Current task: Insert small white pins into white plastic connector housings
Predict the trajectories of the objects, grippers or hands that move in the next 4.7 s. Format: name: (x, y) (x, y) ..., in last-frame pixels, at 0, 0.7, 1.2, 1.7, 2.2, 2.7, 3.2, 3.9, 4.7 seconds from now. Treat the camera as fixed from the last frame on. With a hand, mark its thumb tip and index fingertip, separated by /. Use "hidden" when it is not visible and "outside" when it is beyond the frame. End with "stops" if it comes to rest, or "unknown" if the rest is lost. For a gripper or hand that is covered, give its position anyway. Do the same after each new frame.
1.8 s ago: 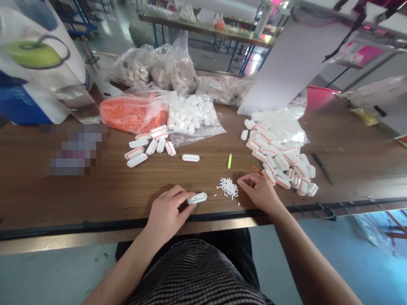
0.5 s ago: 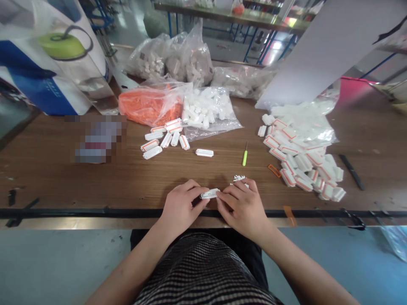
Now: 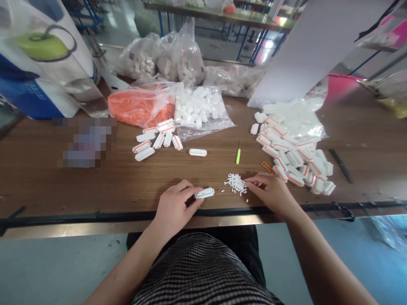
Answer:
right hand: (248, 182)/(245, 185) (251, 182)/(249, 185) (252, 183)/(250, 186) (236, 187)/(236, 190) (213, 191)/(214, 198) (215, 191)/(215, 197) (212, 193)/(211, 199) (246, 179)/(242, 182) (252, 181)/(249, 183)

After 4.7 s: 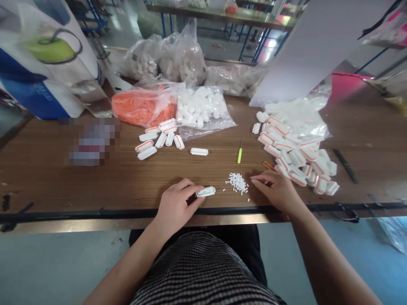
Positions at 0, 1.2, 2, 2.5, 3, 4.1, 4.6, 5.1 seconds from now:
green-handled pick tool: (240, 153) (240, 153) (240, 153) (240, 153) (240, 153) (240, 153) (235, 155) (264, 137)
left hand: (201, 196)/(205, 190) (202, 197)/(205, 191) (202, 197)/(205, 191) (202, 197)/(205, 191) (200, 196)/(203, 190) (199, 189)/(201, 185) stops
right hand: (253, 180)/(250, 182) (215, 190)/(215, 196) (217, 195)/(210, 192) (215, 195)/(207, 192) (208, 196)/(201, 192) (240, 157)/(228, 152) (242, 153)/(239, 158) (257, 136)/(259, 138)

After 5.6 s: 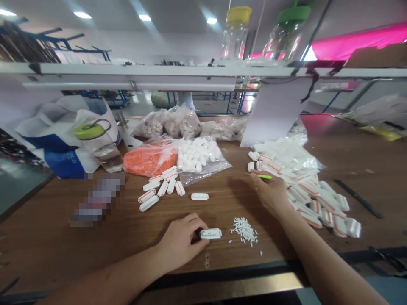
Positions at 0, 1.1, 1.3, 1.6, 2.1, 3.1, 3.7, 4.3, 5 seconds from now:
green-handled pick tool: (261, 176) (266, 182) (269, 182) (269, 182) (269, 183) (250, 205) (221, 228) stops
left hand: (204, 239)/(206, 235) (206, 239)/(209, 228) (206, 239)/(210, 228) stops
right hand: (251, 173)/(250, 172) (251, 171)/(253, 181) (254, 170)/(255, 181) (254, 170)/(256, 181) (255, 168)/(254, 178) (236, 185)/(241, 200) (214, 213)/(219, 234) (216, 212)/(220, 234) (217, 213)/(219, 234)

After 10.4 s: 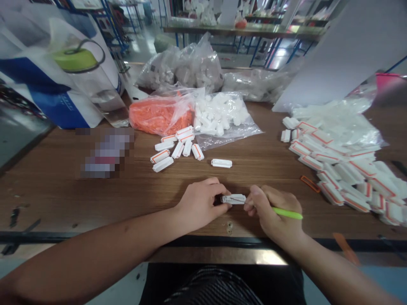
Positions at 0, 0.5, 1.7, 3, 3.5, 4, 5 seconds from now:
green-handled pick tool: (275, 211) (270, 208) (270, 203) (275, 206) stops

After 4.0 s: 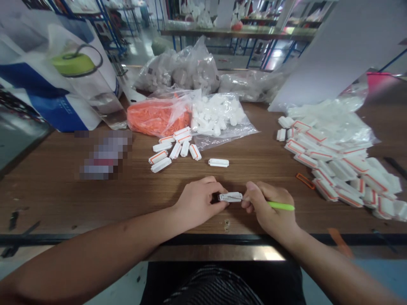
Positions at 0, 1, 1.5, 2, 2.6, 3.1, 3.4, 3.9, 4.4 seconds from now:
green-handled pick tool: (269, 204) (270, 202) (272, 202) (272, 204) (268, 205) (274, 203) (269, 202) (269, 202) (278, 200)
right hand: (246, 184)/(245, 207) (248, 181)/(245, 204) (249, 182)/(247, 204) (249, 182)/(246, 205) (246, 184)/(246, 206) (252, 182)/(249, 204) (247, 183)/(246, 205) (249, 182)/(247, 205) (253, 180)/(250, 203)

